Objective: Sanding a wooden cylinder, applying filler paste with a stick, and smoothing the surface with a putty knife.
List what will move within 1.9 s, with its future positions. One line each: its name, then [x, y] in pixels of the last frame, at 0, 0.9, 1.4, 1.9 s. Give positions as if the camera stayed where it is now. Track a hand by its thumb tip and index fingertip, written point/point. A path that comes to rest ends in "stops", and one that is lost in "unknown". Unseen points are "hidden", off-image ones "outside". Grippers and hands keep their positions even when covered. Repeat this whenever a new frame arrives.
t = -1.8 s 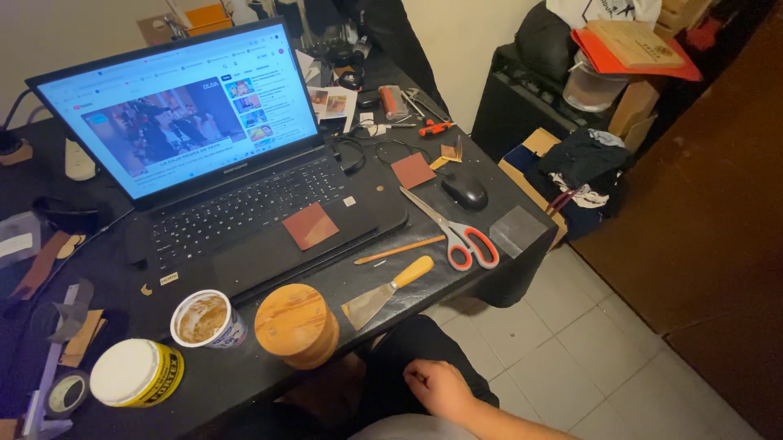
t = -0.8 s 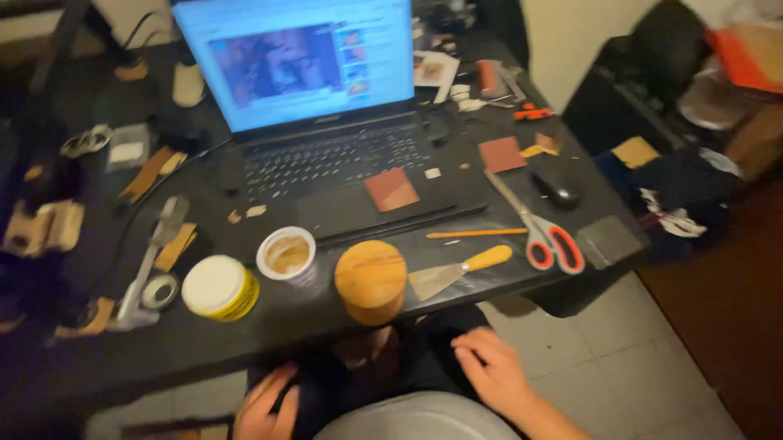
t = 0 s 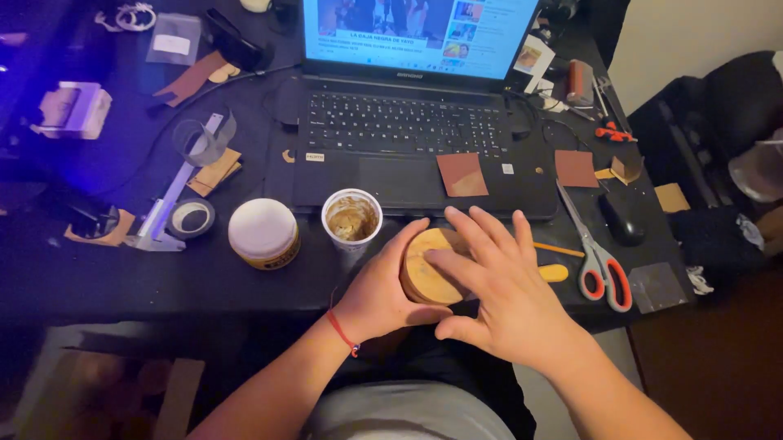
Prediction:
right hand: [435, 335]/[428, 259] [422, 324]/[426, 259] [439, 329]/[429, 268] [451, 321]/[450, 262]

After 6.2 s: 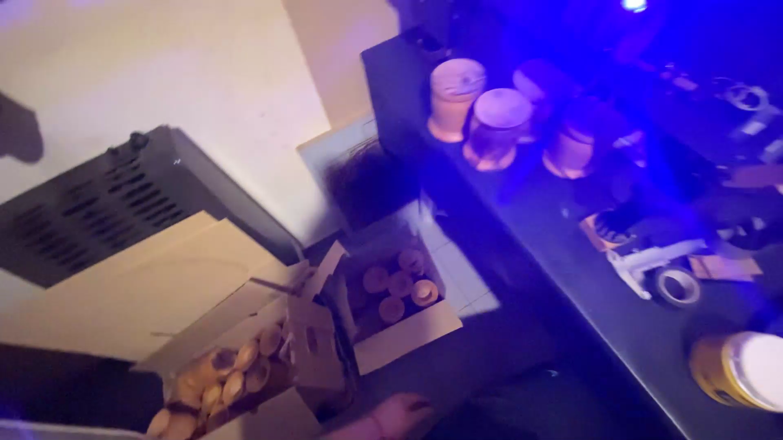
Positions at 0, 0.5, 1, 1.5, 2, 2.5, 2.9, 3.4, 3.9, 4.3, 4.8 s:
left hand: [432, 411]/[431, 405] outside/[559, 392] [554, 435]/[561, 383] outside/[574, 386] outside/[580, 392] outside/[581, 395] outside/[576, 393] outside outside outside outside

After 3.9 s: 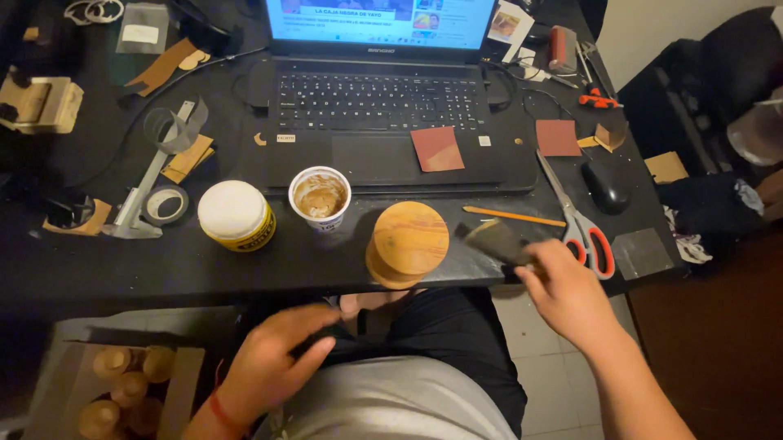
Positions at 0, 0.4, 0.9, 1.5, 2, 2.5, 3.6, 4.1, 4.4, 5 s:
yellow-handled putty knife: [511, 249] [474, 267] [462, 273] [474, 270] [478, 272] [471, 272] [480, 262] [486, 254] [476, 264] [490, 233]
left hand: [330, 343]/[336, 314] [422, 290]/[381, 175] [423, 279]/[402, 200] stops
right hand: [521, 274]/[526, 256] [511, 299]/[472, 263] [514, 319]/[462, 268] [527, 315]/[476, 264] [527, 315]/[478, 269] [522, 316]/[472, 268] [515, 303]/[478, 257] [527, 295]/[485, 249] [521, 305]/[477, 258] [524, 275]/[492, 231]

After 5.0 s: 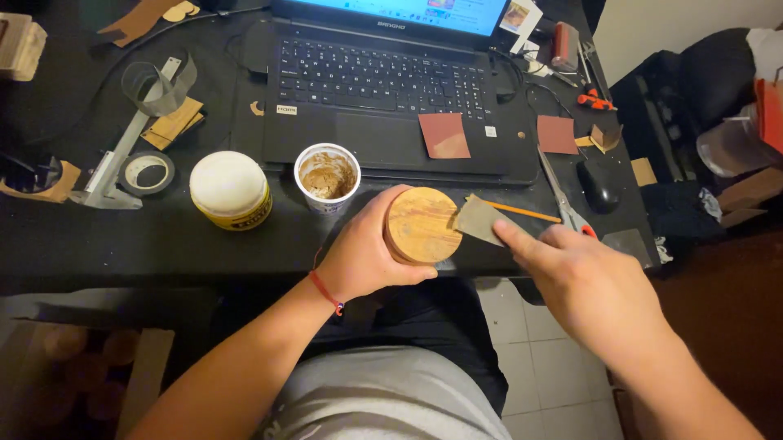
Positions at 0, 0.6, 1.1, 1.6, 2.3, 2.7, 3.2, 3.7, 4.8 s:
yellow-handled putty knife: [498, 229] [489, 220] [481, 223] [498, 244] [479, 249] [473, 256] [428, 225] [393, 295] [209, 405]
left hand: [431, 273]/[413, 191] [430, 274]/[413, 191] [431, 275]/[415, 194] [431, 277]/[414, 192] [433, 275]/[414, 191] [431, 274]/[415, 192] [434, 276]/[417, 193] [327, 363]/[323, 270] outside
right hand: [532, 272]/[503, 226] [529, 263]/[496, 218] [522, 264]/[487, 224] [557, 289]/[509, 242] [537, 285]/[483, 243] [540, 291]/[477, 249] [474, 263]/[435, 222] [406, 322]/[410, 265] [255, 401]/[229, 371]

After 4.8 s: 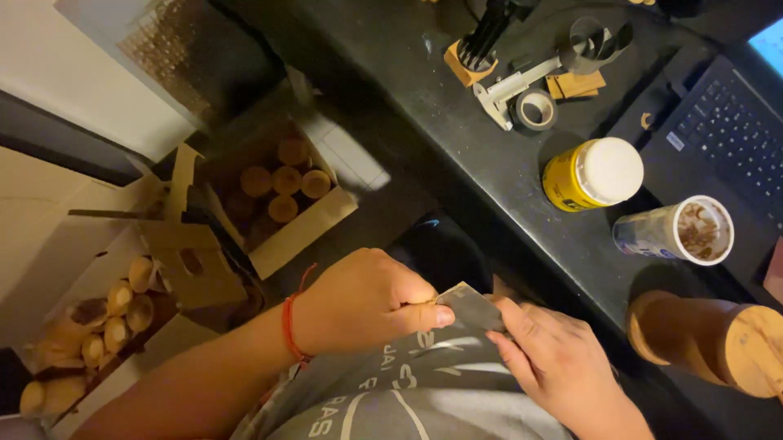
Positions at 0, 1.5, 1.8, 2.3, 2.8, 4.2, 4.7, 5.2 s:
turned wooden cylinder cup: [712, 342] [712, 342] [712, 342] [712, 342] [712, 342] [712, 342] [712, 342] [735, 338]
yellow-handled putty knife: [487, 318] outside outside outside outside [753, 418] [742, 402] [742, 402]
left hand: [447, 313]/[387, 313] [720, 246]/[673, 201] [710, 198]/[679, 198] [710, 185]/[676, 202] [717, 199]/[696, 204] [633, 229]/[667, 234] [577, 334]/[618, 289] [697, 384]/[763, 298]
right hand: [493, 339]/[499, 303] outside outside outside/[612, 438] outside/[610, 435] outside/[773, 432] [761, 433]/[776, 407] [696, 351]/outside

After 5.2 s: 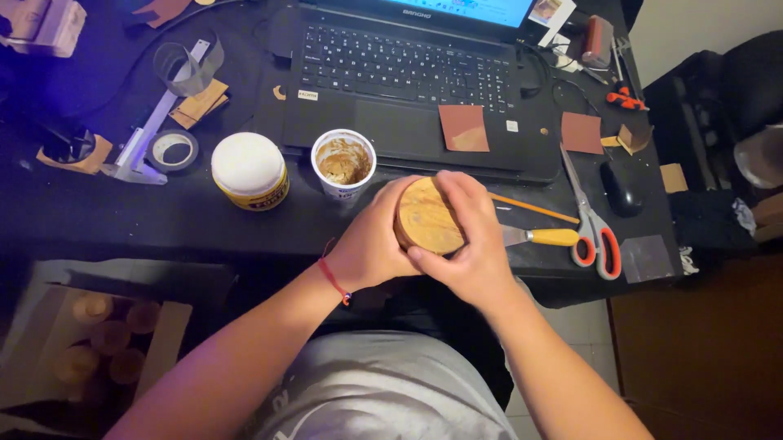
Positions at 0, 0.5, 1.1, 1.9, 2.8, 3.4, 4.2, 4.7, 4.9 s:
turned wooden cylinder cup: [431, 216] [434, 217] [421, 244] [152, 353] [116, 385] [150, 419] [168, 416] [123, 432] [118, 427]
worn reddish sandpaper square: [464, 128] [464, 128] [464, 128] [492, 211] [126, 360] [150, 390] [155, 367] [130, 435] outside
left hand: [436, 267]/[423, 176] [437, 268]/[425, 180] [433, 295]/[419, 207] [207, 396]/[173, 321] [143, 424]/[50, 367] outside/[143, 383] outside/[161, 402] outside/[130, 411] outside/[127, 404]
right hand: [406, 251]/[441, 176] [442, 252]/[478, 178] [494, 151]/[503, 122] [506, 235]/[489, 241] [146, 405]/[116, 400] [143, 412]/[127, 417] [176, 376]/[117, 417] outside outside

